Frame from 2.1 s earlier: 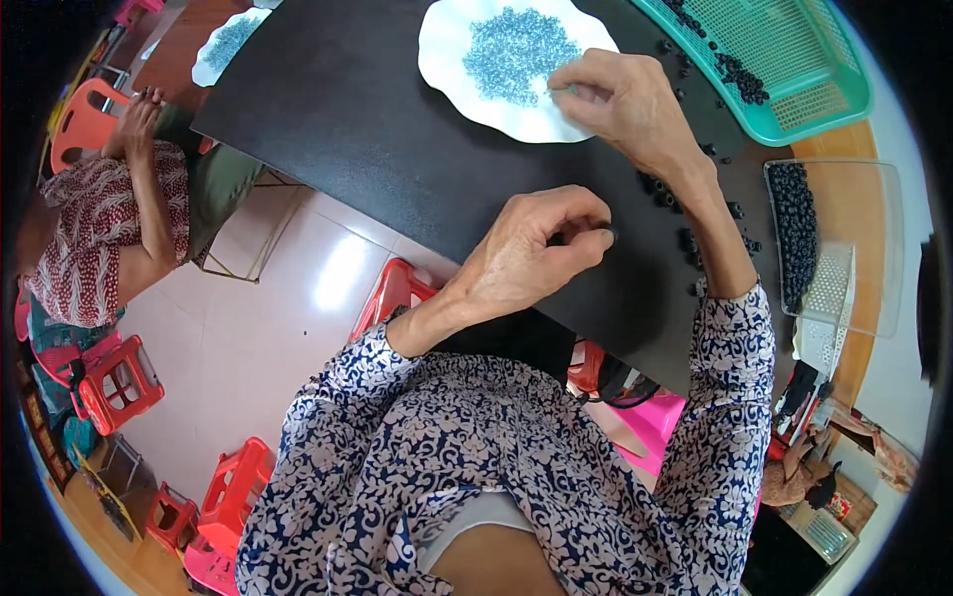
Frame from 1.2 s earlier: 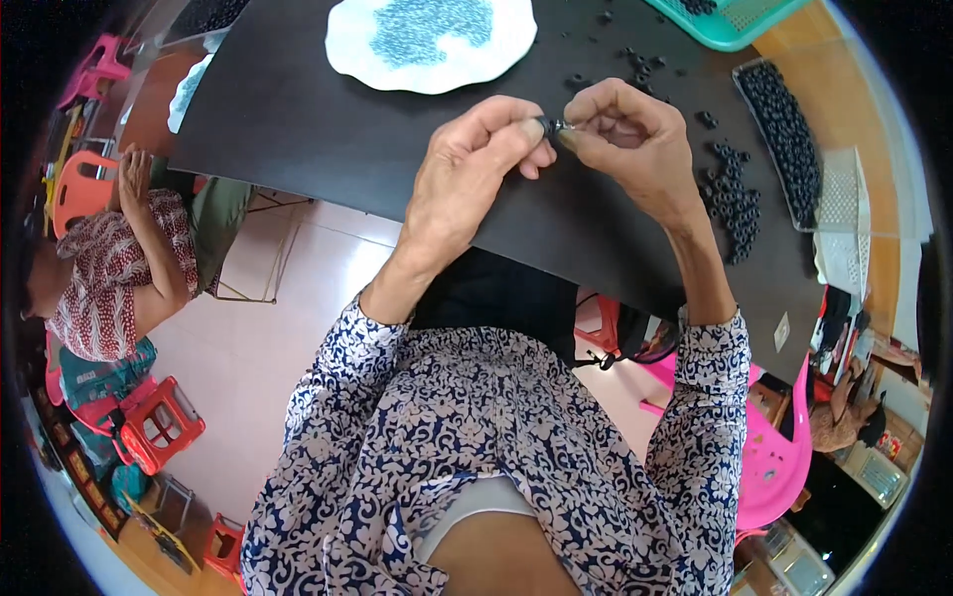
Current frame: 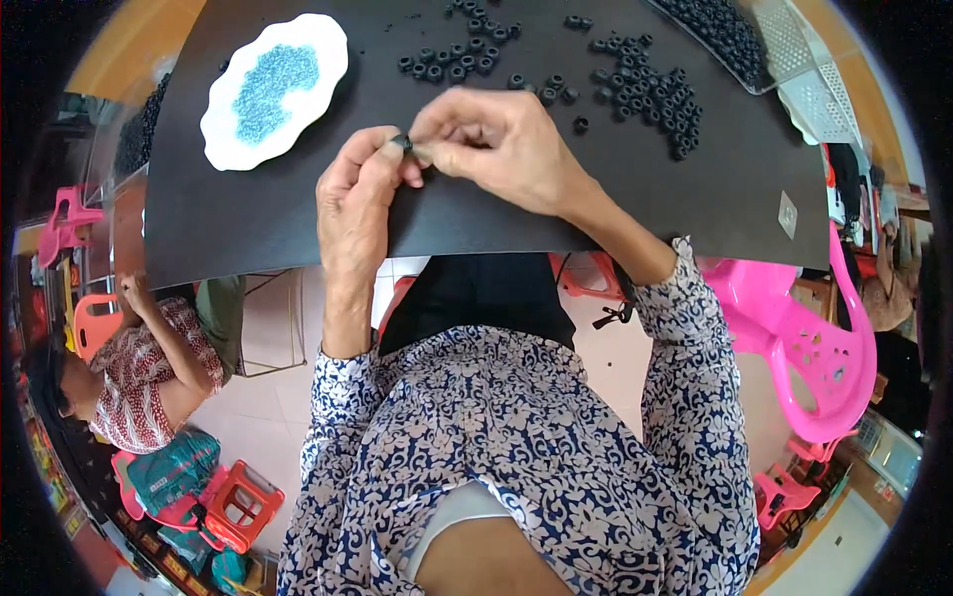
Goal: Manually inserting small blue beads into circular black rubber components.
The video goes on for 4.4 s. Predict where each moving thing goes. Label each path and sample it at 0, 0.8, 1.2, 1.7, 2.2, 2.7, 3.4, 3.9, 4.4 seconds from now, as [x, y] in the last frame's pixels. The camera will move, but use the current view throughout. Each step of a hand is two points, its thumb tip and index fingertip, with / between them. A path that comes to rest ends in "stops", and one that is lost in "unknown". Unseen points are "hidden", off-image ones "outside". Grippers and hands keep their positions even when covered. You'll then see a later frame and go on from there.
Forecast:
round black rubber shell: [402, 143] [402, 164] [404, 169] [409, 174] [416, 176] [437, 108] [443, 98] stops
black rubber ring: hidden hidden hidden hidden [475, 30] [442, 83] [451, 100] [453, 99] [460, 101]
left hand: [391, 145]/[409, 138] [395, 168]/[410, 163] [396, 172]/[411, 171] [400, 178]/[416, 175] [408, 181]/[421, 178] [422, 114]/[434, 103] [428, 100]/[447, 97] [429, 102]/[444, 93] [426, 98]/[444, 89]
right hand: [429, 158]/[422, 148] [551, 51]/[546, 39] [538, 28]/[521, 16] [514, 29]/[494, 22] [488, 28]/[484, 11] [467, 86]/[440, 66] [465, 104]/[455, 88] [466, 109]/[463, 90] [476, 113]/[473, 95]

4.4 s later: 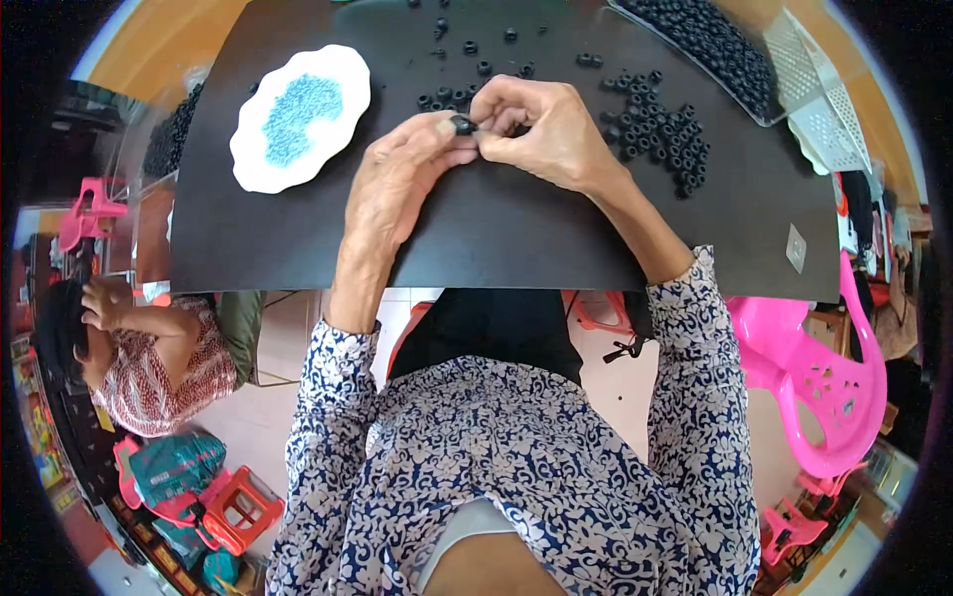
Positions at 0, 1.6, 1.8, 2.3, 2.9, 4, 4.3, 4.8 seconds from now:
round black rubber shell: [460, 124] [432, 123] [406, 164] [407, 174] [419, 178] [436, 154] stops
black rubber ring: [471, 127] [482, 211] [482, 211] [513, 134] hidden hidden hidden hidden
small black rubber insert: hidden hidden hidden hidden [445, 125] [472, 153] [463, 162] [461, 156]
left hand: [438, 123]/[457, 116] [428, 134]/[429, 124] [395, 172]/[403, 156] [399, 181]/[410, 169] [412, 186]/[420, 172] [430, 159]/[439, 152] [435, 162]/[441, 157] [429, 160]/[439, 149]
right hand: [486, 139]/[483, 122] [503, 141]/[497, 128] [510, 190]/[499, 172] [519, 136]/[513, 123] [452, 124]/[447, 112] [479, 166]/[468, 145] [473, 172]/[464, 155] [470, 166]/[461, 148]

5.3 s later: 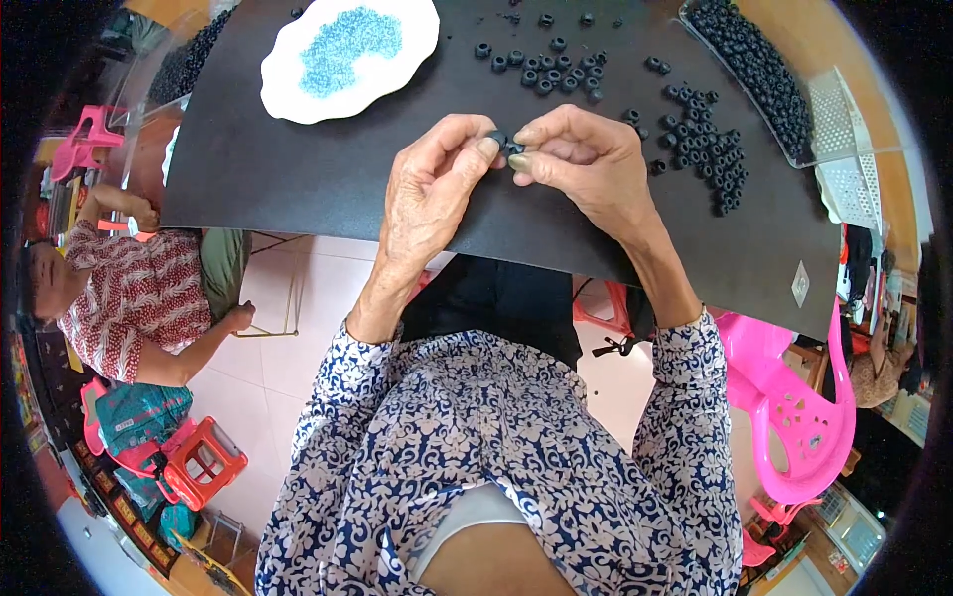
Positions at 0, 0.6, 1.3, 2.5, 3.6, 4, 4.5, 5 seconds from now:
round black rubber shell: [496, 140] [504, 140] [511, 144] [506, 147] [497, 166] [522, 127] hidden hidden
left hand: [490, 144]/[498, 139] [501, 145]/[508, 139] [503, 141]/[528, 140] [492, 142]/[517, 165] [482, 159]/[507, 168] [470, 145]/[499, 145] [480, 153]/[505, 149] [494, 167]/[516, 163]
right hand: [523, 160]/[520, 141] [525, 162]/[522, 143] [525, 168]/[507, 127] [519, 181]/[502, 132] [500, 182]/[497, 153] [530, 138]/[526, 123] [727, 34]/[722, 30] outside

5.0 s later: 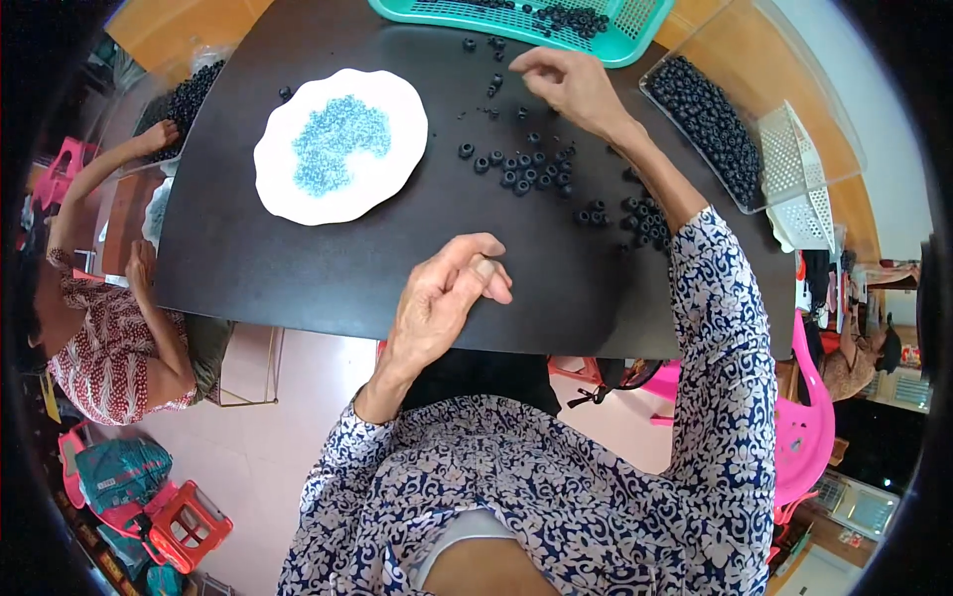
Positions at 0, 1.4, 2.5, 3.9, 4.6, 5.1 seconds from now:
round black rubber shell: hidden [493, 241] [466, 252] [477, 291] [434, 246] [449, 253]
small blue bead: hidden hidden hidden [355, 176] [417, 178] [465, 252]
left hand: [489, 260]/[504, 252] [479, 243]/[490, 239] [457, 259]/[471, 249] [473, 303]/[473, 284] [427, 255]/[445, 239] [442, 259]/[453, 255]
right hand: [534, 75]/[523, 63] [499, 251]/[486, 232] [485, 246]/[474, 231] [366, 172]/[361, 161] [431, 188]/[427, 175] [475, 260]/[471, 246]

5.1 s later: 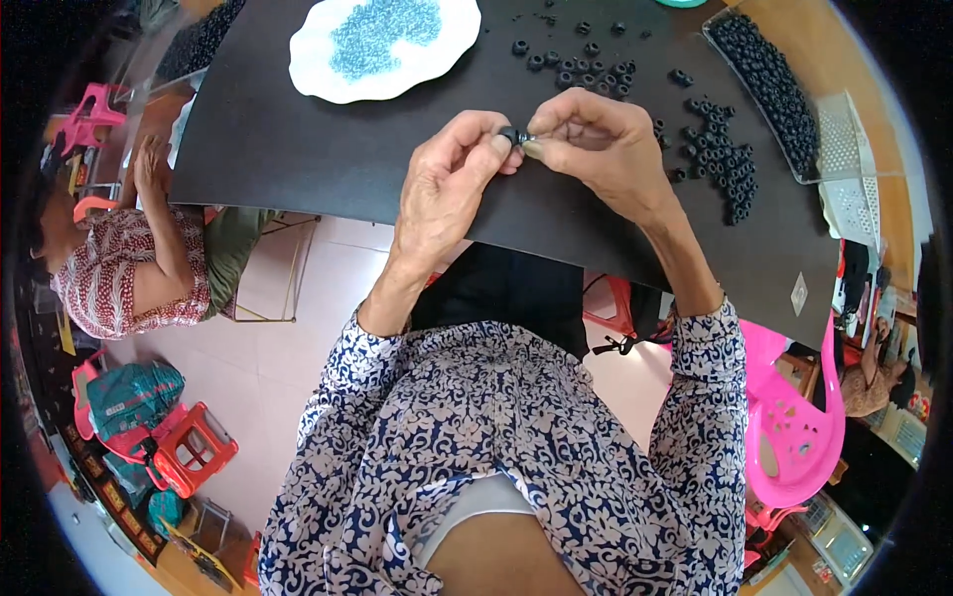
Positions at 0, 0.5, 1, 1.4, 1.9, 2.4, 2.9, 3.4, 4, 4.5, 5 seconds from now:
round black rubber shell: [509, 136] [501, 137] [498, 162] [505, 168] [505, 161] [512, 142] [516, 137] [518, 136] stops
small black rubber piece: hidden hidden [578, 33] [542, 18] [542, 103] hidden hidden hidden hidden hidden hidden
small black rubber insert: hidden hidden hidden hidden hidden hidden hidden [560, 81] [554, 110] [548, 134] [540, 139]
left hand: [501, 139]/[513, 139] [492, 140]/[511, 143] [492, 163]/[506, 163] [500, 171]/[512, 169] [500, 163]/[513, 161] [506, 145]/[518, 137] [509, 139]/[520, 139] unknown
right hand: [537, 147]/[534, 131] [522, 148]/[516, 134] [550, 129]/[541, 123] [558, 17]/[552, 0] [550, 115]/[544, 100] [566, 130]/[561, 115] [564, 78]/[557, 60] [564, 83]/[553, 62] [565, 119]/[555, 102] [562, 145]/[557, 123] [556, 157]/[555, 136]

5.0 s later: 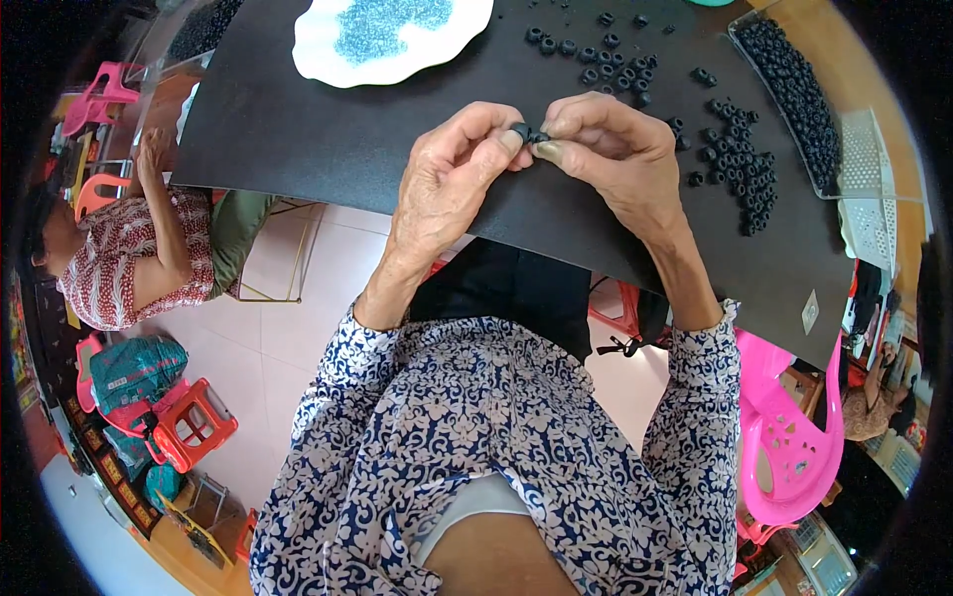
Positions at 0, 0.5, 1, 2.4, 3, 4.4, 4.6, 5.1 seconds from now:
round black rubber shell: [520, 133] [525, 137] [530, 147] [548, 135] [526, 150] hidden hidden hidden
left hand: [512, 135]/[525, 134] [521, 144]/[528, 137] [518, 143]/[542, 141] [536, 133]/[559, 144] [517, 147]/[537, 151] [520, 188]/[535, 172] [527, 191]/[537, 182] [523, 205]/[541, 183]
right hand: [554, 158]/[554, 135] [553, 163]/[551, 142] [547, 170]/[531, 123] [564, 150]/[549, 117] [533, 166]/[527, 137] outside outside outside

